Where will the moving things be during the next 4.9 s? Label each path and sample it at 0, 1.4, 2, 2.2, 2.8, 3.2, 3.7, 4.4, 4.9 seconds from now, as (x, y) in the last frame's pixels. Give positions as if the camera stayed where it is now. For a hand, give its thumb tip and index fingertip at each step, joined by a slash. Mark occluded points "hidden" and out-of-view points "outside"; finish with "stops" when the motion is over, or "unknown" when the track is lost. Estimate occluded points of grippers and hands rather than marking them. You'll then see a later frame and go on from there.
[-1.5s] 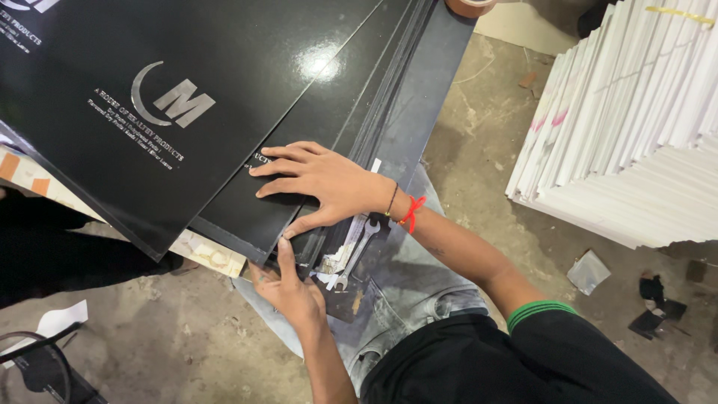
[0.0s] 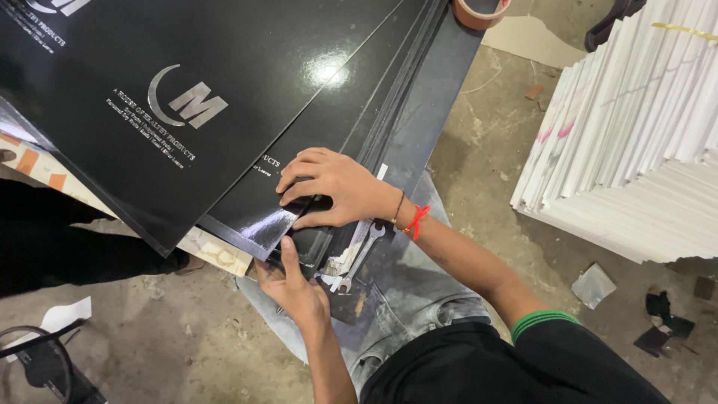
glossy black printed sheet: (325, 118) (304, 129) (323, 118) (317, 119) (318, 116) (319, 118) (319, 118) (322, 126) (309, 127)
left hand: (287, 241)/(270, 228) (290, 239)/(269, 227) (300, 233)/(282, 221) (299, 234)/(284, 222) (300, 233)/(285, 222) (300, 233)/(284, 221) (304, 235)/(292, 222) (300, 236)/(290, 224) (291, 235)/(275, 224)

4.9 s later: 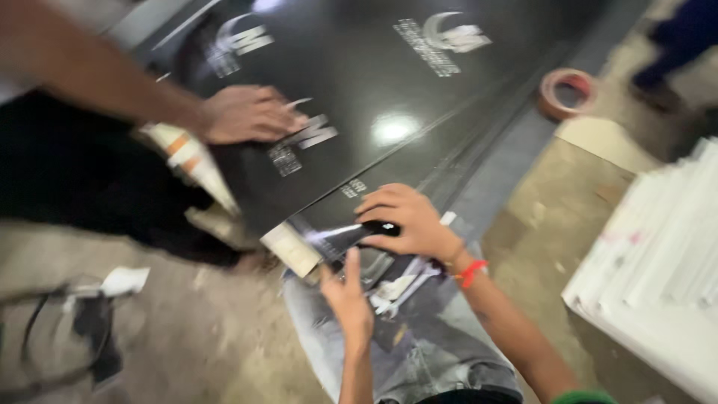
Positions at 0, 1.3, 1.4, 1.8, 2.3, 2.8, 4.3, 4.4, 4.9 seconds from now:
glossy black printed sheet: (398, 166) (406, 165) (408, 165) (406, 163) (406, 163) (384, 120) (373, 86) stops

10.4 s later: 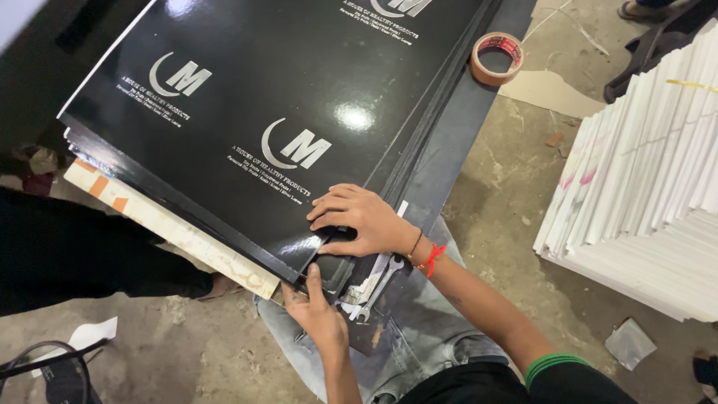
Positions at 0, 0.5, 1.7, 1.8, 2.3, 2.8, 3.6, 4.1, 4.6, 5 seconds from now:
glossy black printed sheet: hidden hidden (307, 140) (309, 137) (286, 143) (291, 155) (270, 162) hidden hidden hidden
glossy black printed sheet: hidden hidden hidden hidden hidden (361, 162) (336, 165) (307, 161) (296, 167) (309, 171)
left hand: (313, 267)/(298, 254) (305, 270)/(298, 255) (325, 254)/(311, 250) (316, 254)/(314, 249) (326, 258)/(311, 246) (320, 254)/(308, 247) stops
right hand: (323, 252)/(318, 231) (321, 251)/(319, 231) (346, 249)/(325, 224) (341, 227)/(333, 216) (305, 234)/(284, 240) (344, 258)/(318, 237) (338, 233)/(331, 223) (345, 243)/(326, 234) (311, 242)/(285, 251) (340, 229)/(324, 228)

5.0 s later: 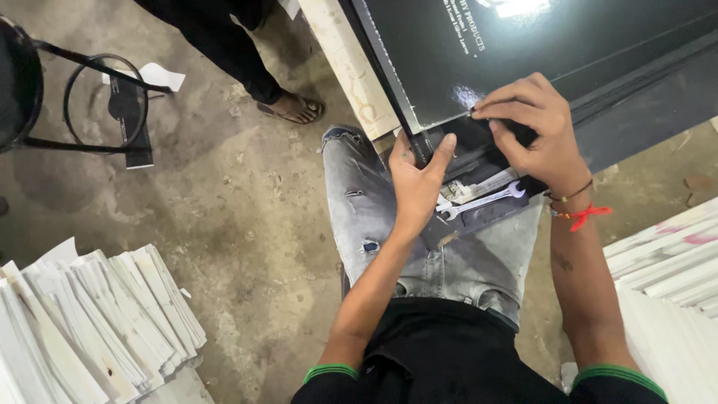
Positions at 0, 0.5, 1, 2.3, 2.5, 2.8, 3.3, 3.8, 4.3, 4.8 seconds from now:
glossy black printed sheet: hidden (595, 77) (559, 60) (510, 44) (500, 47) (522, 32) (522, 32) (522, 32) hidden hidden
glossy black printed sheet: hidden hidden hidden hidden (581, 77) (584, 81) (591, 78) (572, 67) (556, 55) (537, 48)
left hand: (450, 139)/(435, 123) (438, 134)/(434, 120) (446, 144)/(439, 128) (451, 140)/(437, 125) (451, 138)/(435, 122) (447, 137)/(439, 121) (435, 140)/(435, 122) (439, 142)/(441, 128) (446, 144)/(441, 131) (445, 144)/(436, 122)
right hand: (491, 125)/(479, 112) (485, 135)/(489, 124) (490, 125)/(491, 121) (469, 129)/(456, 99) (486, 155)/(482, 118) (496, 138)/(497, 122) (492, 139)/(494, 126) (493, 140)/(496, 124) (507, 126)/(494, 114) (479, 114)/(450, 102)

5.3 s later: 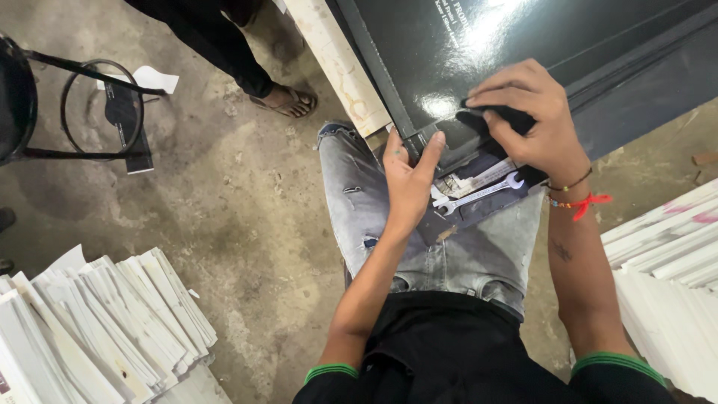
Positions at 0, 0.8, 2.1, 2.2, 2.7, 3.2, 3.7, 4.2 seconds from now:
glossy black printed sheet: (516, 34) (477, 36) hidden hidden hidden hidden hidden hidden
glossy black printed sheet: hidden (550, 61) (527, 26) (523, 36) (505, 39) (502, 41) (502, 41) hidden
glossy black printed sheet: hidden hidden hidden hidden hidden (583, 62) (540, 49) (550, 23)
right hand: (488, 116)/(476, 104) (475, 141)/(479, 124) (498, 73)/(487, 66) (451, 98)/(439, 85) (474, 109)/(478, 100) (474, 139)/(477, 109) (483, 121)/(480, 110) (522, 68)/(528, 53)

